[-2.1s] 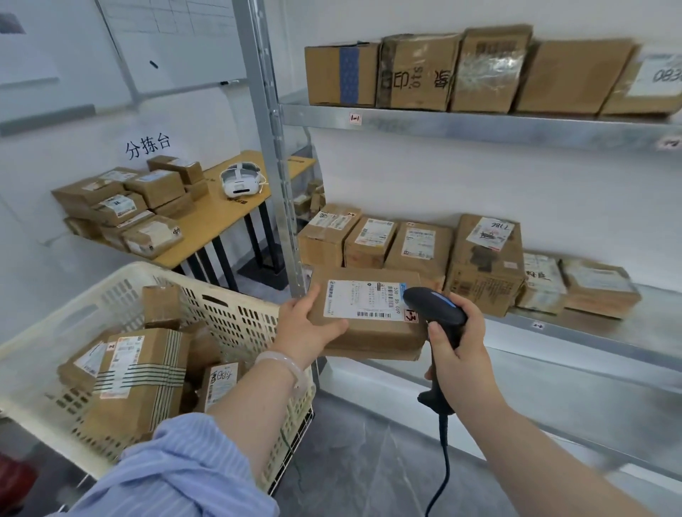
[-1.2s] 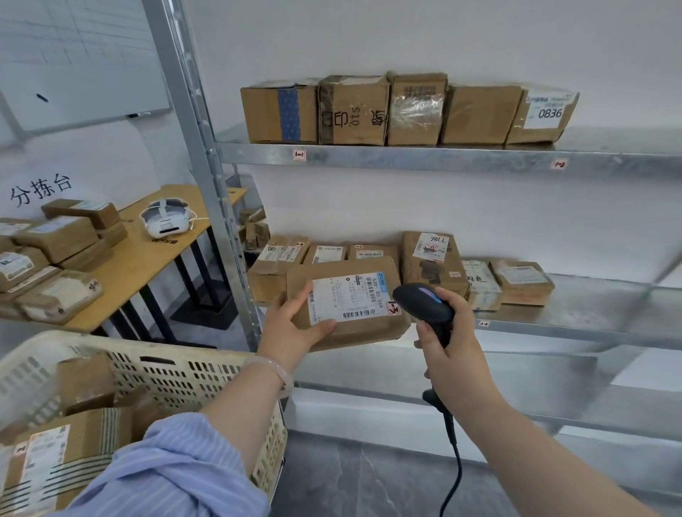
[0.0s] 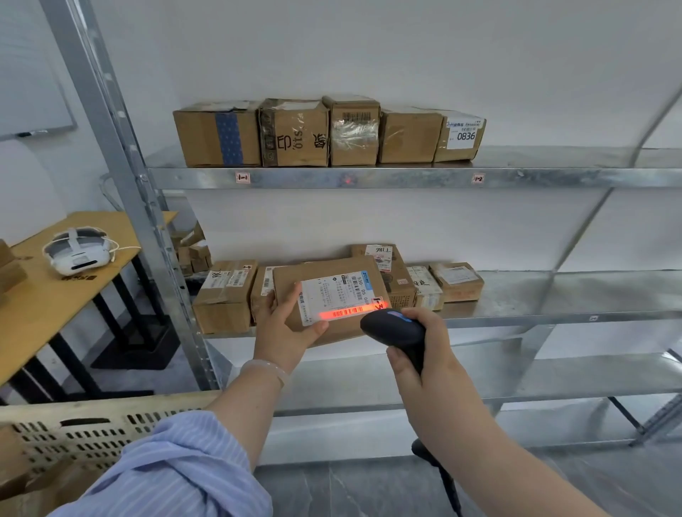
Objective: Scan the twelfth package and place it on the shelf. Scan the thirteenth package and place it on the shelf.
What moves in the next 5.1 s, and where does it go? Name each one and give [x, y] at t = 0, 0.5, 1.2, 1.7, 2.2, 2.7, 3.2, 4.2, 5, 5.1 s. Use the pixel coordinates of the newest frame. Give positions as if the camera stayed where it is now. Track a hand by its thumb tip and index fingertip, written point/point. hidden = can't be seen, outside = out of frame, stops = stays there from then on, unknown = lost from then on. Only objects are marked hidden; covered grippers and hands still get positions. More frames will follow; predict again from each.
black handheld barcode scanner: [401, 339] [450, 339] outside outside [654, 163] [637, 154] [607, 183] [288, 416] [87, 453] [66, 466]
flat cardboard box with blue-marked white label: [332, 298] [379, 295] [534, 193] [535, 159] [509, 150] [495, 145] [488, 140] stops
left hand: [323, 322]/[297, 281] [368, 311]/[344, 273] [571, 180]/[520, 150] [590, 142]/[536, 112] [541, 127]/[509, 117] [553, 154]/[550, 117] [543, 163]/[522, 129] [195, 470]/[126, 452] outside outside
right hand: [389, 348]/[397, 319] [434, 346]/[447, 315] outside outside [630, 168]/[673, 137] [616, 160]/[654, 131] [588, 195]/[617, 165] [283, 434]/[278, 403] [90, 470]/[60, 445] [71, 485]/[38, 459]

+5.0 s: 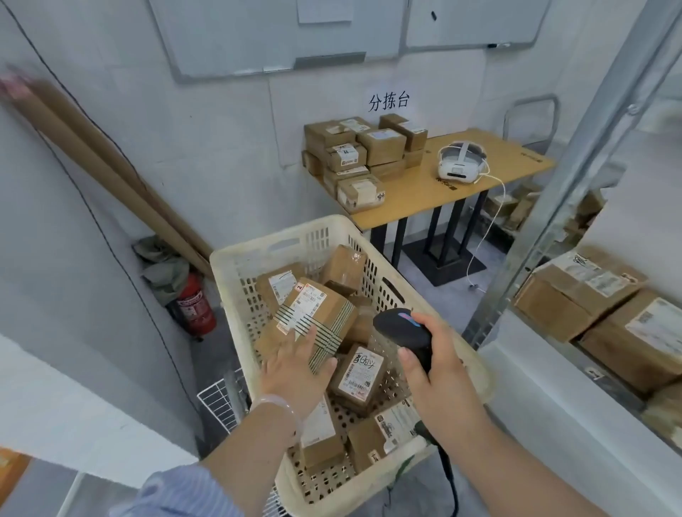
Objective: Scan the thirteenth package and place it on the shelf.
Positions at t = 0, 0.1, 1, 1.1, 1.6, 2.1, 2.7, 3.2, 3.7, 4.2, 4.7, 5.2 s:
black handheld barcode scanner: [409, 338] [392, 330] [352, 313] [352, 314] [355, 317] [357, 318] [364, 321] [441, 355] outside hidden hidden hidden
cardboard box with green-striped tape: [309, 323] [309, 323] [311, 326] [312, 326] [318, 331] [320, 331] [326, 326] [384, 319] [581, 433] outside outside hidden
left hand: [333, 354]/[311, 319] [323, 348]/[303, 316] [315, 342]/[302, 301] [316, 343]/[304, 300] [319, 353]/[303, 294] [316, 350]/[305, 291] [319, 345]/[308, 284] [378, 342]/[360, 266] [575, 473]/[559, 359] outside outside unknown
right hand: [400, 348]/[405, 318] [384, 342]/[387, 312] [346, 324]/[350, 297] [346, 325]/[352, 299] [349, 327]/[356, 303] [352, 329]/[357, 303] [356, 333]/[364, 305] [429, 359]/[444, 332] outside unknown

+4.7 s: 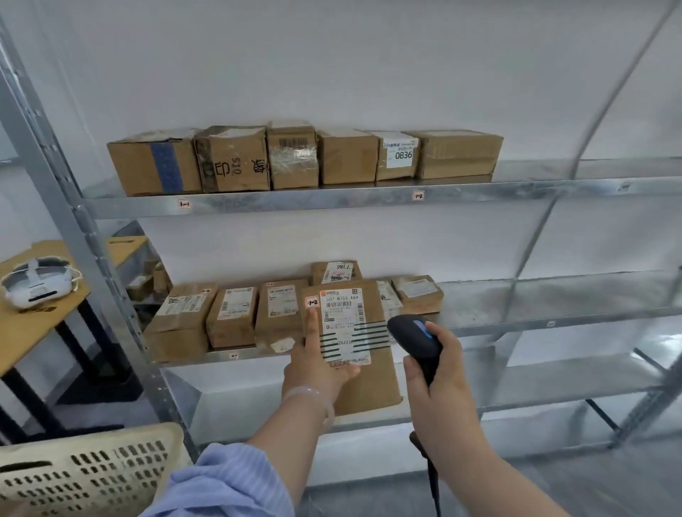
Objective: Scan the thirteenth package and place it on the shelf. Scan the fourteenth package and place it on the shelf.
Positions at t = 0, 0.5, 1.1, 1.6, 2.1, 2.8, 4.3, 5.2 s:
black handheld barcode scanner: [420, 344] [519, 319] outside outside outside [659, 204] outside [38, 494]
cardboard box with green-striped tape: [351, 343] [443, 297] [597, 205] [594, 163] [579, 150] [575, 145] hidden hidden
left hand: [355, 364]/[309, 304] [448, 315]/[403, 248] [605, 216]/[544, 150] [623, 167]/[569, 131] [608, 131]/[557, 121] [573, 151]/[541, 109] outside outside
right hand: [407, 357]/[421, 326] [503, 323]/[524, 300] outside outside [674, 159]/outside [637, 212]/[674, 185] outside [41, 511]/[17, 486]

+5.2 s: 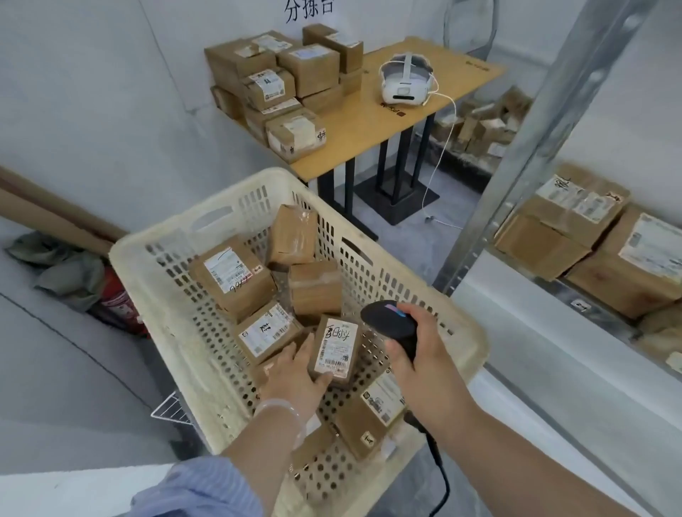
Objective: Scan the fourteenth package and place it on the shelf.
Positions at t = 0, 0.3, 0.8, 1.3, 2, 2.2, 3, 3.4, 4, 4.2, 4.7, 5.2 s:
black handheld barcode scanner: [394, 327] [380, 305] [386, 310] [387, 312] [391, 306] [397, 309] [612, 374] outside hidden hidden hidden hidden
small cardboard box with handwriting on its label: [336, 349] [336, 349] [340, 348] [346, 344] [347, 338] [346, 330] [437, 224] [525, 177] [568, 245] [642, 299] hidden hidden
left hand: [327, 367]/[308, 327] [331, 362]/[318, 323] [328, 379]/[334, 324] [339, 373]/[327, 314] [339, 370]/[329, 307] [339, 363]/[326, 295] [437, 297]/[393, 163] [519, 270]/[494, 74] [548, 372]/[549, 138] [615, 445]/[654, 185] unknown
right hand: [385, 338]/[389, 311] [371, 311]/[378, 284] [379, 313]/[384, 290] [381, 315]/[387, 293] [385, 306]/[392, 285] [388, 310]/[397, 285] [557, 383]/[640, 354] outside unknown

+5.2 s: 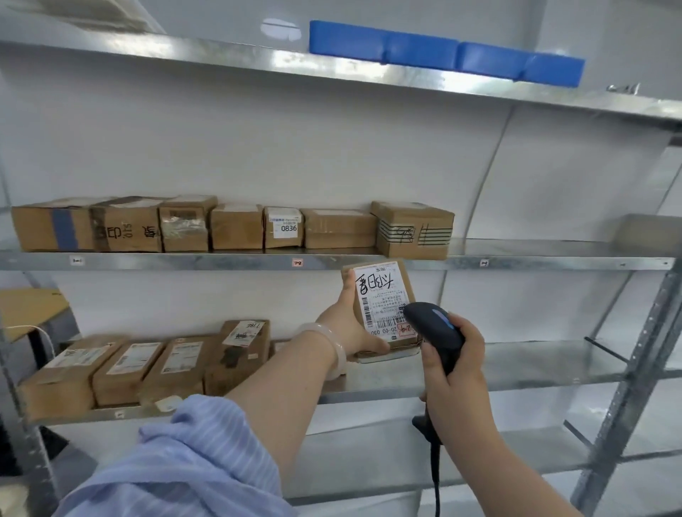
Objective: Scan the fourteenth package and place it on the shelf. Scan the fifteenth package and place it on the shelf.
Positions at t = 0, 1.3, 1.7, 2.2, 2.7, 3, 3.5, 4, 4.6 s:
black handheld barcode scanner: [438, 335] [404, 355] [398, 351] [402, 345] [401, 346] [369, 355] [173, 455] outside outside
small cardboard box with handwriting on its label: [383, 307] [374, 365] [367, 360] [364, 356] [359, 346] [359, 346] [359, 346] hidden hidden
left hand: [385, 348]/[344, 265] [382, 375]/[355, 342] [377, 367]/[354, 343] [375, 368]/[361, 349] [373, 361]/[354, 342] [335, 370]/[314, 351] [126, 491]/[86, 466] outside outside
right hand: [425, 345]/[443, 320] [400, 361]/[405, 342] [393, 359]/[398, 342] [396, 352]/[401, 336] [396, 356]/[401, 336] [366, 367]/[369, 343] [171, 478]/[164, 443] outside outside

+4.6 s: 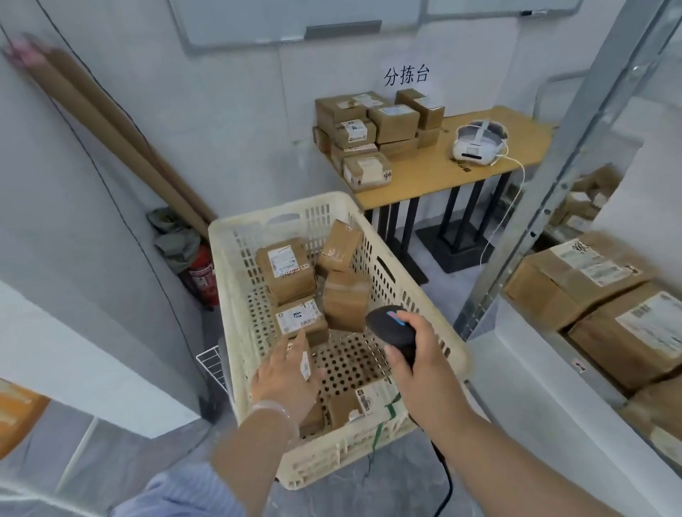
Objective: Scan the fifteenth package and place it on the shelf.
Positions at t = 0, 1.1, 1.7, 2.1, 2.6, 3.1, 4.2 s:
black handheld barcode scanner: [395, 334] [337, 318] [345, 319] [348, 320] [350, 307] [378, 287] [343, 275]
long cardboard box with white label and small red sticker: [306, 375] [297, 373] [311, 370] [316, 369] [315, 360] [327, 304] [340, 231]
left hand: [319, 361]/[299, 325] [310, 390]/[276, 360] [312, 390]/[293, 348] [313, 389]/[301, 344] [312, 381]/[303, 335] [325, 329]/[305, 272] [342, 269]/[316, 177]
right hand: [387, 348]/[390, 317] [333, 324]/[335, 304] [342, 326]/[345, 305] [344, 325]/[348, 306] [346, 315]/[350, 292] [371, 297]/[375, 267] [333, 293]/[334, 246]

